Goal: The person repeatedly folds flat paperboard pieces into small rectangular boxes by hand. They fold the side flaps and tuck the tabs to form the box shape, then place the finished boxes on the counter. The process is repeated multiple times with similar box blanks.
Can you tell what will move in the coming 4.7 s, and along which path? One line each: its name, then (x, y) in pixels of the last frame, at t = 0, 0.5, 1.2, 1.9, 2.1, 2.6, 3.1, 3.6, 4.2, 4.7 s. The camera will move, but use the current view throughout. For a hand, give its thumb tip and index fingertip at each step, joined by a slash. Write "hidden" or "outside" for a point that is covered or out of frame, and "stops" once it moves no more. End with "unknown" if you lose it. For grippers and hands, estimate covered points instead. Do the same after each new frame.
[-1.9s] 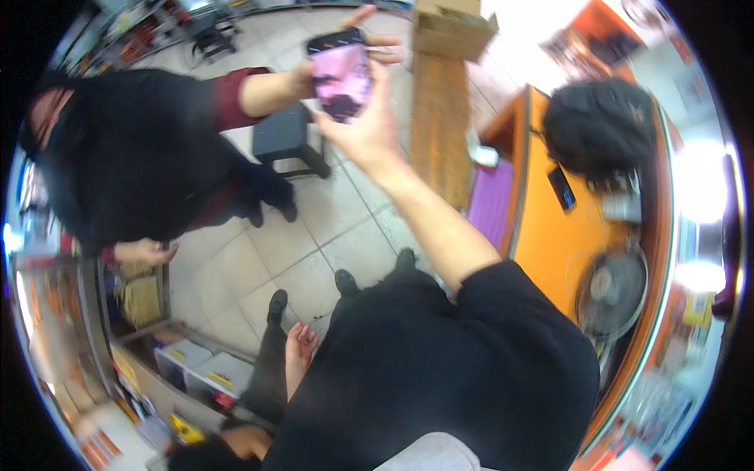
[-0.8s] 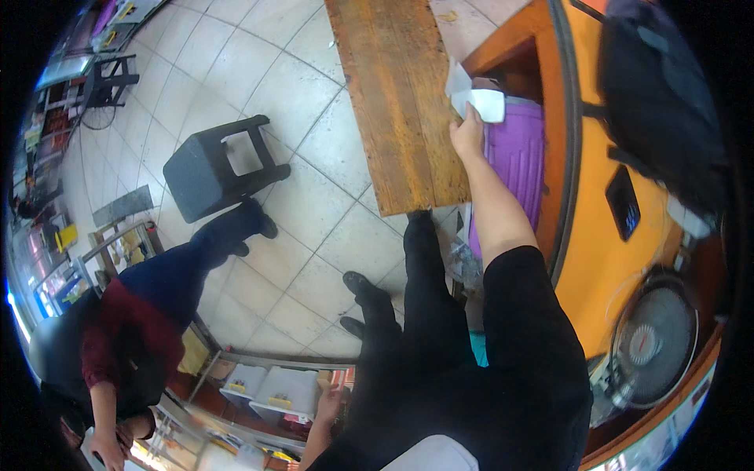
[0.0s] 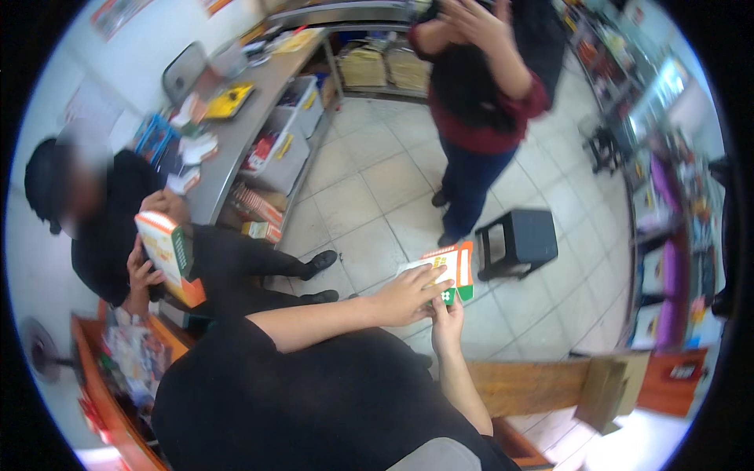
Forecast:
white, orange and green paperboard box: (443, 272) (232, 165) (261, 54) outside outside outside outside outside outside outside
left hand: (430, 310)/(449, 283) (268, 173)/(279, 168) (237, 94)/(241, 94) (283, 13)/(285, 14) (293, 4)/(292, 2) outside outside outside outside (224, 20)/(219, 17)
right hand: (436, 295)/(435, 285) (286, 147)/(282, 136) (256, 75)/(252, 71) (296, 10)/(297, 9) (297, 1)/outside outside outside outside outside (221, 18)/(211, 22)

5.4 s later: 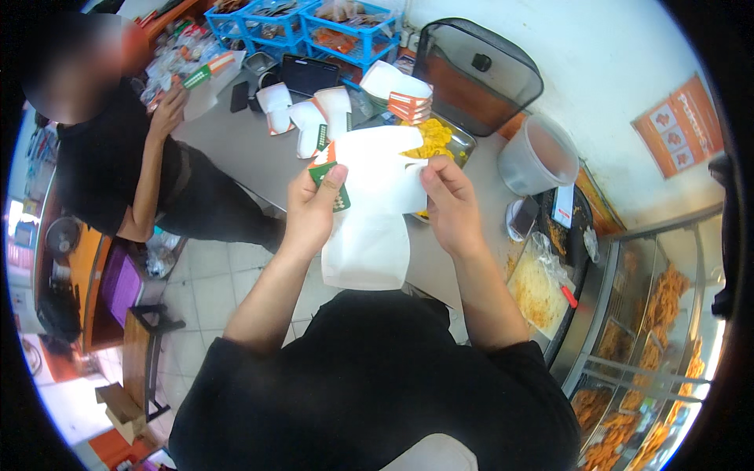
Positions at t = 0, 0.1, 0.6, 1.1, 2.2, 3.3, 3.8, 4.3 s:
white, orange and green paperboard box: (370, 203) (380, 215) (438, 271) (414, 231) (498, 186) (502, 366) (527, 396) (542, 405)
left hand: (340, 169)/(348, 164) (360, 176)/(364, 168) (414, 232)/(428, 222) (413, 195)/(413, 191) (489, 199)/(498, 192) (478, 359)/(487, 343) (513, 387)/(518, 366) (517, 397)/(522, 391)
right hand: (420, 168)/(410, 165) (433, 184)/(423, 184) (461, 225)/(453, 225) (431, 224)/(429, 217) (511, 221)/(519, 210) unknown

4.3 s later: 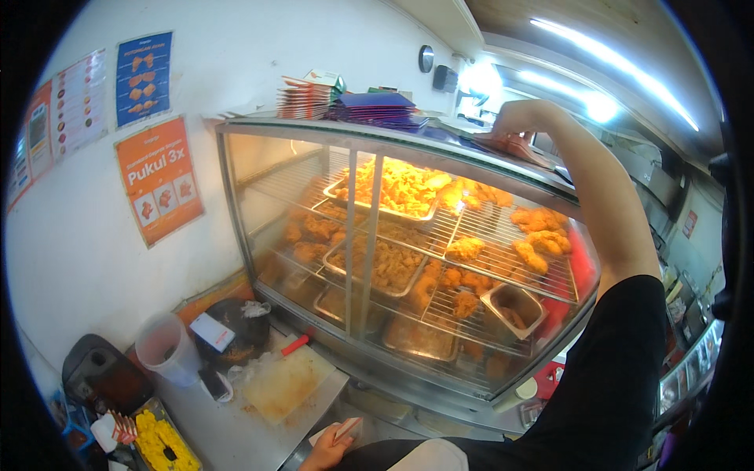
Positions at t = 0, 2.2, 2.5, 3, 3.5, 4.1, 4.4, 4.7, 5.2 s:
white, orange and green paperboard box: (344, 432) (123, 460) (123, 460) hidden hidden hidden hidden hidden hidden
white, orange and green paperboard box: hidden (213, 438) (217, 434) (221, 437) outside hidden hidden hidden hidden
stack of flat white box blanks: (509, 144) (205, 433) (206, 424) stops
left hand: (353, 438)/(353, 428) outside (231, 468)/outside (233, 470)/outside outside unknown
right hand: (488, 132)/(501, 135) (233, 465)/(223, 455) (233, 432)/(235, 421) (241, 432)/(238, 425) (232, 447)/(217, 448) unknown

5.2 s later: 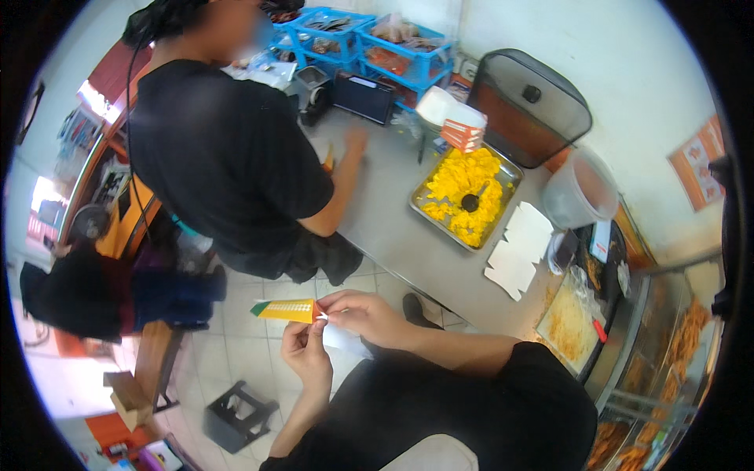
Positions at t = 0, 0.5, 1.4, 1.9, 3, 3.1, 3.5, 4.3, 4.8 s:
white, orange and green paperboard box: (318, 323) (300, 318) (372, 422) (407, 438) (371, 421) (372, 414) (359, 424) (363, 426) (359, 377)
left hand: (320, 321)/(314, 319) (355, 326)/(334, 307) (371, 433)/(369, 432) (369, 449)/(371, 448) (383, 451)/(373, 444) (382, 447)/(375, 440) (338, 458)/(341, 461) (371, 451)/(355, 456) (384, 403)/(369, 405)
right hand: (335, 318)/(328, 314) (331, 301)/(328, 291) (374, 418)/(362, 411) (379, 428)/(372, 421) (381, 441)/(369, 438) (374, 438)/(361, 434) (396, 433)/(399, 429) (358, 401)/(352, 408) (369, 397)/(369, 398)

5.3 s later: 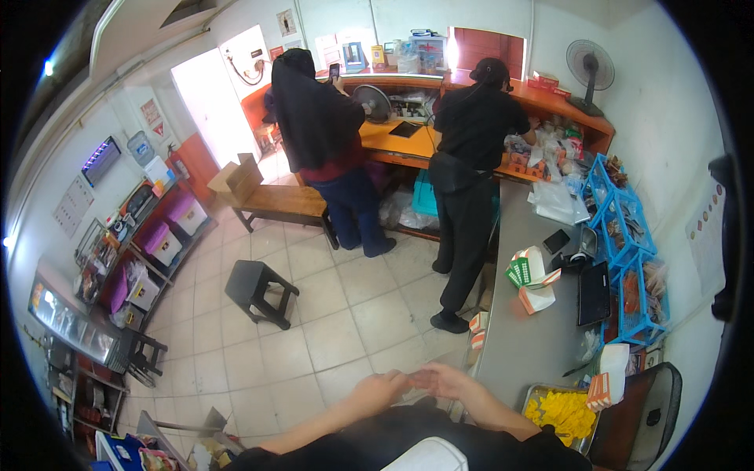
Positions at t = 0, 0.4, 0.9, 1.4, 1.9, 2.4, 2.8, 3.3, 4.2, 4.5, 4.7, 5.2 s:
white, orange and green paperboard box: (418, 379) (458, 329) (480, 300) (293, 240) (273, 221) (267, 202) (292, 204) (308, 234) (315, 422) (363, 446) (399, 444) (483, 441)
left hand: (398, 391)/(404, 383) (431, 318)/(430, 315) (441, 282)/(446, 275) (285, 243)/(282, 245) (265, 229)/(265, 233) (277, 203)/(276, 205) (294, 209)/(298, 211) (295, 257)/(303, 258) (346, 432)/(349, 432) (407, 464)/(405, 466) (451, 459)/(447, 462) (484, 421)/(489, 423)
right hand: (424, 366)/(415, 373) (451, 329)/(457, 318) (451, 290)/(454, 283) (310, 244)/(318, 235) (287, 206)/(289, 210) (284, 195)/(285, 198) (301, 207)/(301, 211) (300, 262)/(306, 261) (281, 443)/(283, 458) outside outside (512, 436)/(522, 439)

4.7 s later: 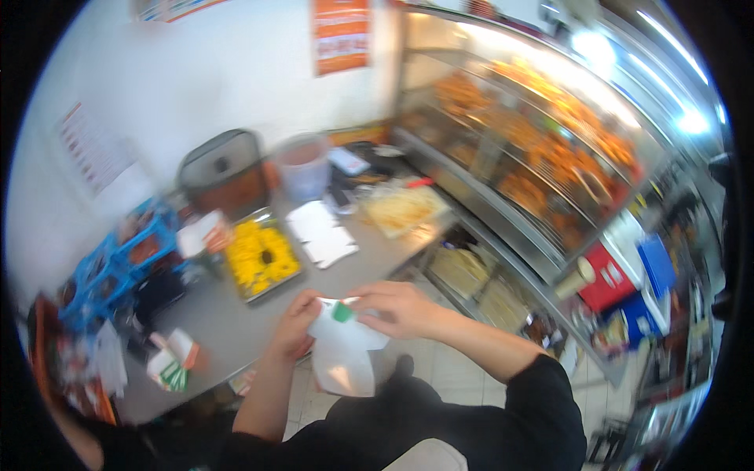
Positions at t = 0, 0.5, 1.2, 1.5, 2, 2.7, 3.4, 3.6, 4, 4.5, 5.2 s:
white, orange and green paperboard box: (345, 345) (288, 296) (335, 300) (366, 321) (403, 377) (480, 443) (480, 411) (453, 373) (406, 273) (409, 238) (346, 265)
left hand: (317, 302)/(324, 302) (273, 312)/(272, 306) (350, 324)/(343, 325) (375, 361)/(366, 359) (440, 411)/(429, 414) (503, 439)/(497, 453) (472, 445)/(456, 452) (444, 411)/(429, 416) (380, 287)/(369, 287) (382, 226)/(369, 204) (311, 254)/(300, 250)
right hand: (367, 314)/(358, 306) (270, 279)/(267, 269) (336, 312)/(328, 306) (363, 331)/(357, 335) (425, 399)/(417, 409) (478, 434)/(475, 447) (455, 403)/(450, 413) (426, 360)/(422, 370) (391, 242)/(388, 250) (398, 214)/(398, 220) (343, 239)/(340, 243)

